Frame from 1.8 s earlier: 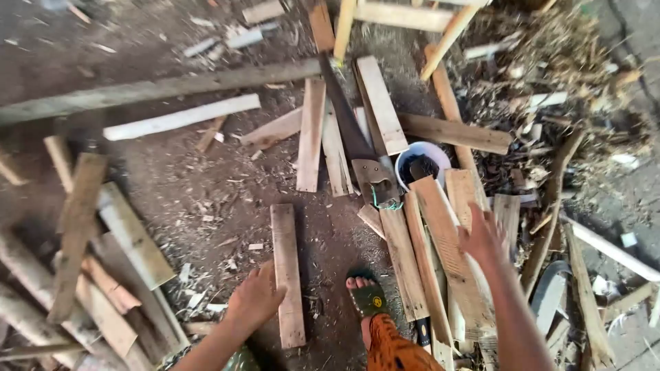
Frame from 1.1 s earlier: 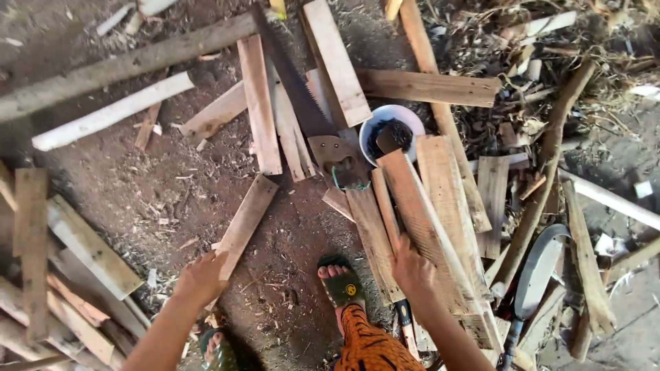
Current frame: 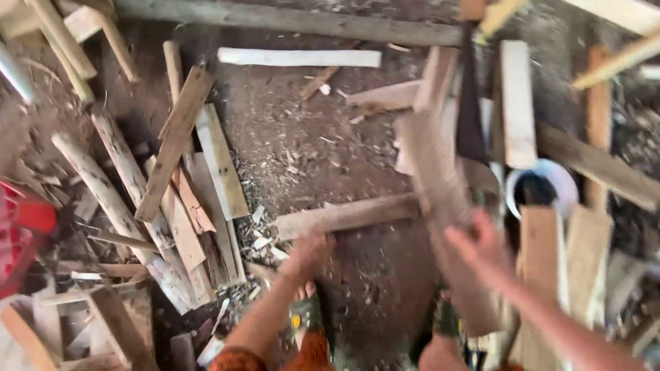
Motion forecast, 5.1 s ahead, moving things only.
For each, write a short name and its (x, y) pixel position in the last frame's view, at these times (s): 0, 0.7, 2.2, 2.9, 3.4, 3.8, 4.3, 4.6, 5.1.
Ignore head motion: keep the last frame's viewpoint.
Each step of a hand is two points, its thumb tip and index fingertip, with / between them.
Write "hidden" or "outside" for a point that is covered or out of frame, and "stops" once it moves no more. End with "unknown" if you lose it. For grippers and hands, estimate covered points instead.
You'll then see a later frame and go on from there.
brown wooden plank: (349, 215) (365, 203) (370, 262) (367, 263) (373, 264) (373, 265) (364, 265) (365, 268) (364, 271)
pale wooden plank: (449, 222) (317, 255) (282, 246) stops
left hand: (326, 245)/(331, 234) (305, 214)/(293, 196) (309, 247)/(314, 203) (320, 242)/(313, 207) stops
right hand: (440, 231)/(461, 213) (327, 264)/(332, 253) (357, 274)/(369, 244) (332, 250)/(345, 222) (333, 229)/(337, 212) (333, 230)/(336, 211) (345, 263)/(359, 240) (346, 269)/(359, 239) (346, 271)/(358, 241)

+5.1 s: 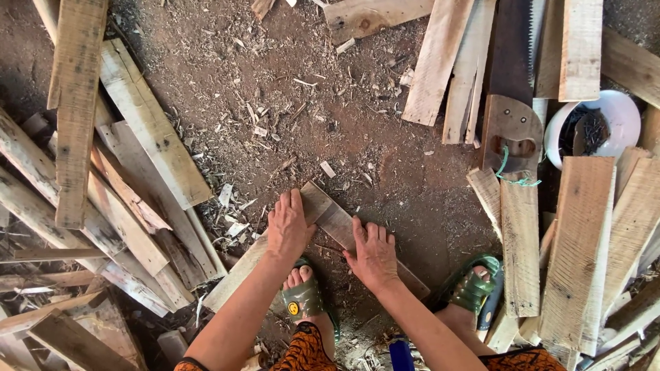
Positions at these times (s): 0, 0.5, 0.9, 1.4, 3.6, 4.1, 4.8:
brown wooden plank: (366, 242) (371, 239) (371, 237) (373, 240) (375, 252) stops
white bowl of nails: (592, 131) (592, 131) (592, 131) (592, 131) (564, 137) outside (439, 186)
reddish-brown sandpaper piece: hidden hidden hidden hidden (570, 138) outside (437, 184)
whitish wooden plank: (582, 32) (582, 32) (582, 32) (582, 32) (582, 32) outside outside
left hand: (313, 228)/(294, 192) (313, 226)/(296, 193) (316, 228)/(299, 189) (315, 220)/(304, 185) (299, 292)/(296, 273) (310, 311)/(312, 279) (324, 319)/(320, 287)
right hand: (347, 253)/(356, 217) (318, 200)/(321, 182) (318, 199)/(317, 180) (317, 200)/(315, 182) (614, 133)/(615, 123) outside (472, 177)/(457, 152)

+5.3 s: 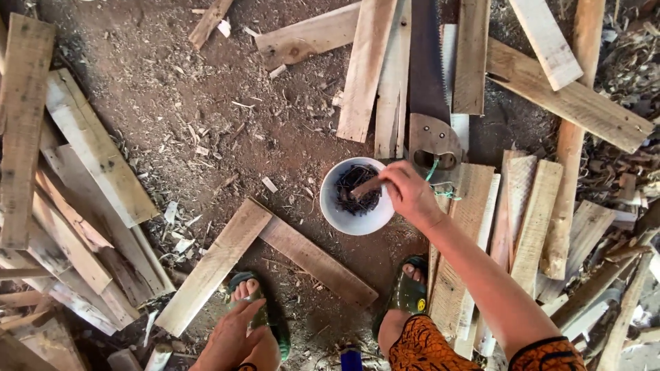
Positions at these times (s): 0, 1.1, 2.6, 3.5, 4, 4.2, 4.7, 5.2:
reddish-brown sandpaper piece: (368, 187) (458, 149) (488, 126) stops
right hand: (385, 179)/(381, 178) (470, 165)/(477, 144) (375, 193)/(378, 190) (364, 195)/(364, 193) (366, 190)/(368, 191) (369, 190)/(361, 196) (362, 196)/(352, 199) (363, 202)/(351, 209)

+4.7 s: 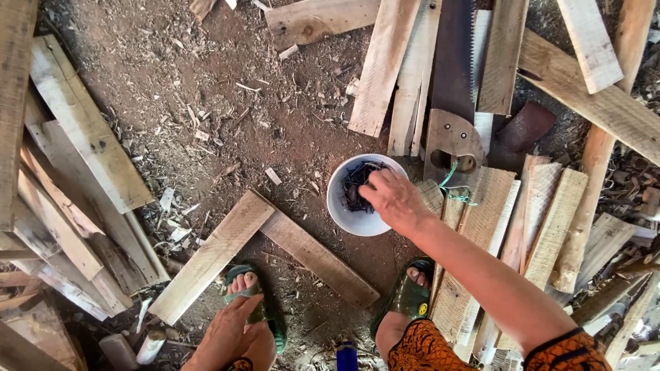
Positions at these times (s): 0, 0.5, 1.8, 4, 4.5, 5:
left hand: (262, 325)/(263, 295) (262, 323)/(261, 292) (239, 220)/(247, 201) (251, 290)/(252, 264) (252, 291)/(253, 265) (249, 301)/(251, 273)
right hand: (380, 190)/(369, 193) (379, 196)/(367, 203) (358, 193)/(354, 191) (365, 178)/(355, 178) (357, 189)/(356, 191) (525, 121)/(516, 109)

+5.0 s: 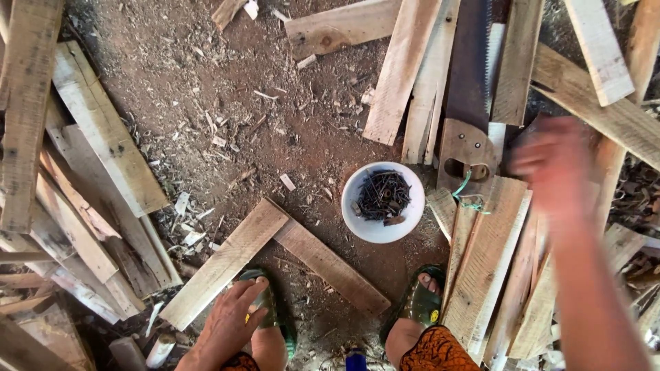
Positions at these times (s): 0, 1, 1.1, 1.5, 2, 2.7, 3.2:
small dark nail: hidden hidden hidden hidden hidden (372, 199) (364, 216)
left hand: (264, 311)/(266, 282) (268, 321)/(267, 294) (267, 321)/(267, 294) (266, 322)/(267, 296) (267, 323)/(267, 295) (273, 308)/(275, 282) (364, 225)/(359, 217)
right hand: (551, 135)/(542, 122) (383, 191)/(382, 196) (375, 197)/(369, 196) (377, 204)/(365, 197) (375, 194)/(367, 190) (374, 199)/(369, 199) (372, 223)/(354, 203)

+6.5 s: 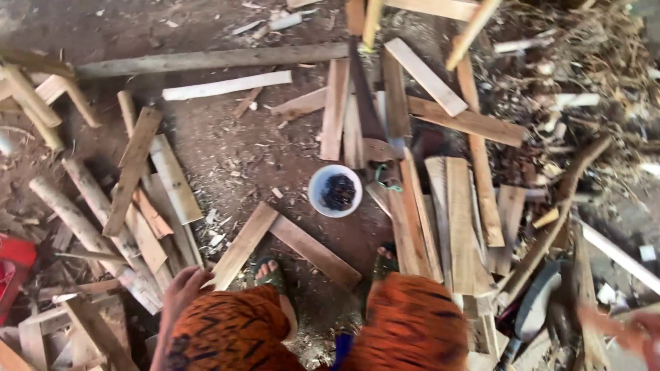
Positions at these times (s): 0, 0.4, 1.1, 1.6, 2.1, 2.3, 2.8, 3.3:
brown wooden plank: (312, 248) (312, 248) (312, 248) (312, 248) (312, 248) (312, 248) (312, 248) (304, 264)
pale wooden plank: (241, 248) (241, 248) (241, 248) (241, 248) (212, 252) (216, 254) (218, 247) (220, 246)
claw hammer with black grip: (598, 322) (367, 204) (297, 221) (296, 238) (302, 232) (303, 251) (297, 222) (298, 224)
left hand: (204, 273)/(209, 269) (226, 234)/(228, 233) (233, 239)/(235, 238) (243, 234)/(244, 232) (249, 224)/(251, 220) stops
right hand: (612, 325)/(607, 305) (331, 201)/(332, 193) (282, 227)/(280, 212) (270, 217)/(271, 215) (286, 231)/(284, 225) (291, 242)/(295, 239) (283, 220)/(282, 211) (270, 238)/(270, 226)

